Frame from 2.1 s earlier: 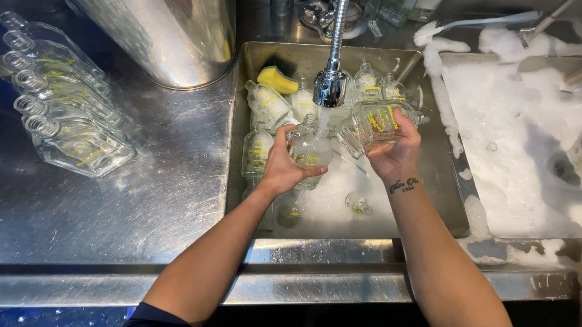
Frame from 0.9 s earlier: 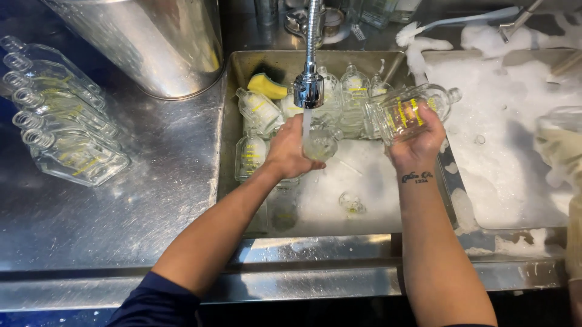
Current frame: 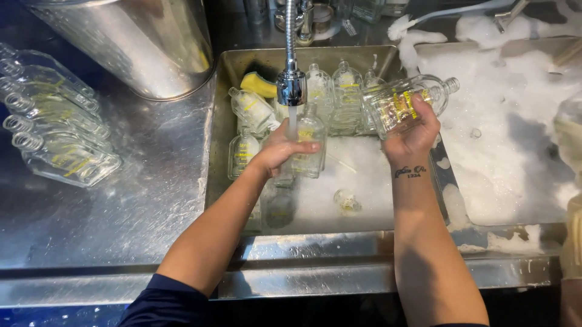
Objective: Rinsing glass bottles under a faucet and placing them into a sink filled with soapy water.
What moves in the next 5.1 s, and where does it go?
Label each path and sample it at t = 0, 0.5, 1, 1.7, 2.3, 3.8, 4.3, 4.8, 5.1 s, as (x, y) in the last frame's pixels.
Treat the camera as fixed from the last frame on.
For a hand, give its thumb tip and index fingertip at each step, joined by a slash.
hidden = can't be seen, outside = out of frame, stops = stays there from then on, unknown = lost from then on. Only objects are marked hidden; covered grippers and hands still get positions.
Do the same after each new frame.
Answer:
pair of clear glass bottles with yellow print: (306, 148) (248, 156) (245, 115) (247, 113) (254, 112) (252, 106) (253, 105) (251, 102) (237, 78)
pair of clear glass bottles with yellow print: (406, 104) (321, 149) (297, 160) stops
left hand: (324, 148)/(301, 120) (245, 187)/(253, 126) (212, 133)/(253, 97) (223, 133)/(262, 86) (230, 128)/(265, 87) (230, 124)/(271, 84) (230, 126)/(272, 79) (238, 114)/(277, 83) (262, 111)/(293, 82)
right hand: (415, 98)/(411, 94) (314, 167)/(319, 121) (294, 183)/(292, 135) (292, 180)/(298, 130) (293, 181)/(297, 130) (294, 181)/(296, 138) (295, 181)/(295, 139) (294, 183)/(297, 132) (293, 183)/(294, 133)

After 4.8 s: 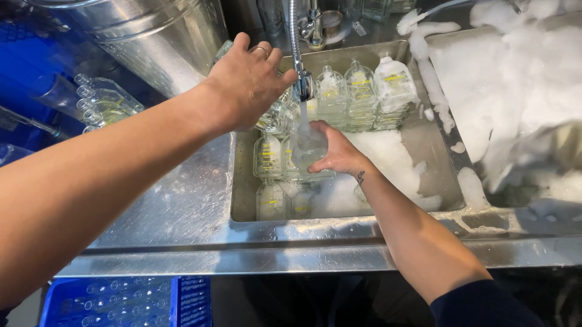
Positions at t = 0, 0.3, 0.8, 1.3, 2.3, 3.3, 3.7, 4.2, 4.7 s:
pair of clear glass bottles with yellow print: (262, 96) (249, 77) (251, 70) (233, 121) (219, 118) (209, 116) (298, 123) (294, 150) (255, 163)
pair of clear glass bottles with yellow print: (309, 149) (308, 149) (310, 150) (312, 140) (315, 143) (294, 143) (376, 131) (386, 113) (364, 27)
left hand: (251, 108)/(283, 78) (271, 103)/(297, 76) (285, 104)/(306, 77) (247, 132)/(229, 107) (205, 112)/(220, 100) (194, 109)/(202, 105) (297, 108)/(282, 106) (310, 145)/(298, 115) (253, 169)/(290, 169)
right hand: (308, 170)/(309, 125) (306, 170)/(306, 126) (308, 168)/(309, 126) (304, 155)/(317, 118) (310, 154)/(322, 120) (292, 124)/(320, 117) (392, 101)/(377, 104) (411, 85)/(390, 92) (390, 27)/(367, 35)

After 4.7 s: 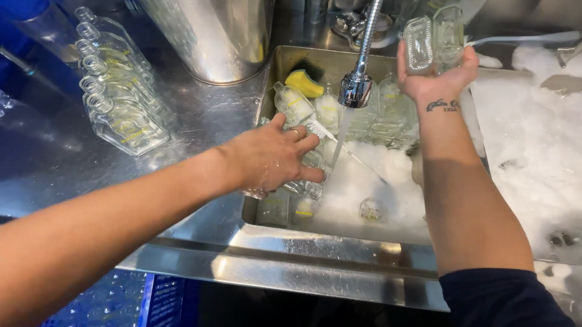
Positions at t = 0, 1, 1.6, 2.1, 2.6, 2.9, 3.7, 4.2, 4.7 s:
pair of clear glass bottles with yellow print: (282, 163) (246, 160) (274, 150) (127, 175) (126, 154) (126, 141) stops
pair of clear glass bottles with yellow print: (434, 43) (442, 42) (411, 67) (402, 84) (397, 94) (394, 95) (400, 120) (345, 161) (345, 167)
left hand: (282, 171)/(322, 179) (251, 187)/(272, 194) (291, 181)/(304, 179) (155, 184)/(77, 134) (151, 170)/(84, 121) (146, 154)/(40, 113) (329, 154)/(319, 149) (360, 177)/(334, 132) (362, 185)/(343, 137)
right hand: (468, 51)/(430, 52) (472, 64)/(428, 54) (445, 72)/(425, 52) unknown

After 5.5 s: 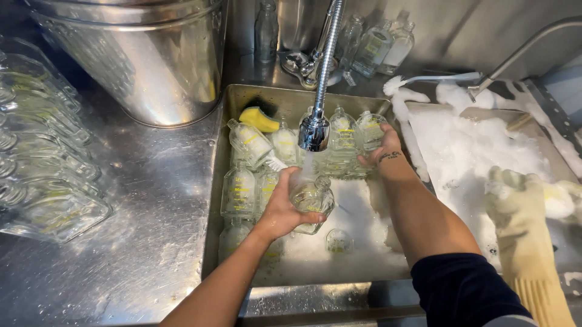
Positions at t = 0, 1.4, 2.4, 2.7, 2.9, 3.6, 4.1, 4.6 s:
pair of clear glass bottles with yellow print: (311, 202) (303, 209) (299, 208) (288, 191) stops
pair of clear glass bottles with yellow print: (370, 133) (371, 151) (366, 159) (361, 170) (356, 175) stops
left hand: (328, 218)/(304, 170) (322, 229)/(299, 184) (316, 226)/(293, 180) (307, 207)/(279, 167) (308, 207)/(282, 168) (311, 207)/(284, 168) stops
right hand: (381, 124)/(383, 141) (386, 157)/(366, 143) (374, 154)/(370, 143) (351, 174)/(369, 147) (347, 180)/(361, 146) (347, 180)/(363, 141) stops

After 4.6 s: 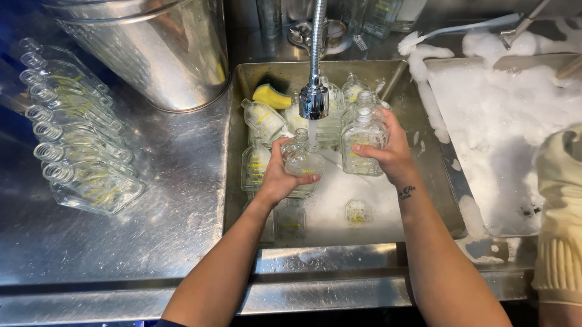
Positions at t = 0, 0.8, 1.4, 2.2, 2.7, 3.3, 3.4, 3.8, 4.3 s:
pair of clear glass bottles with yellow print: (302, 163) (303, 163) (309, 172) (268, 155) (269, 117) (267, 111) (267, 111) (264, 107) (263, 107)
pair of clear glass bottles with yellow print: (365, 141) (366, 141) (370, 138) (335, 170) (314, 163) (315, 173) (314, 173) (316, 178) (316, 180)
left hand: (323, 177)/(296, 141) (323, 179)/(296, 141) (323, 193)/(307, 145) (248, 181)/(275, 136) (257, 149)/(294, 105) (259, 145)/(300, 100) (259, 142)/(301, 100) (265, 137)/(298, 96) (262, 143)/(298, 100)
right hand: (353, 147)/(370, 107) (355, 145)/(371, 108) (359, 142)/(377, 106) (328, 185)/(331, 137) (308, 187)/(319, 141) (306, 189)/(321, 138) (306, 190)/(324, 137) (307, 193)/(316, 145) (309, 197)/(314, 151)

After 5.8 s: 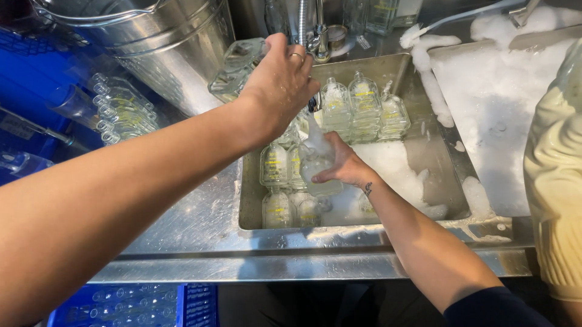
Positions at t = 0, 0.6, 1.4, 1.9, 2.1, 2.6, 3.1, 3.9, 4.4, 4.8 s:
pair of clear glass bottles with yellow print: (252, 77) (264, 68) (249, 86) (235, 92) (229, 169) (163, 206) (145, 188) (151, 190) stops
pair of clear glass bottles with yellow print: (320, 165) (322, 156) (321, 155) (322, 157) (319, 165) (318, 165) (321, 161) (318, 159) (326, 153) (325, 160)
left hand: (282, 111)/(299, 82) (267, 121)/(312, 102) (260, 143)/(299, 121) (262, 141)/(285, 124) (225, 191)/(242, 134) (182, 205)/(124, 183) (161, 194)/(109, 172) (301, 186)/(280, 139) (337, 168)/(320, 131) (342, 163)/(319, 132)
right hand: (312, 180)/(323, 138) (310, 165)/(328, 134) (309, 162)/(332, 130) (311, 170)/(326, 131) (312, 183)/(313, 140) (315, 185)/(311, 139) (316, 177)/(319, 130) (315, 172)/(311, 130) (326, 154)/(328, 122) (383, 86)/(390, 91)

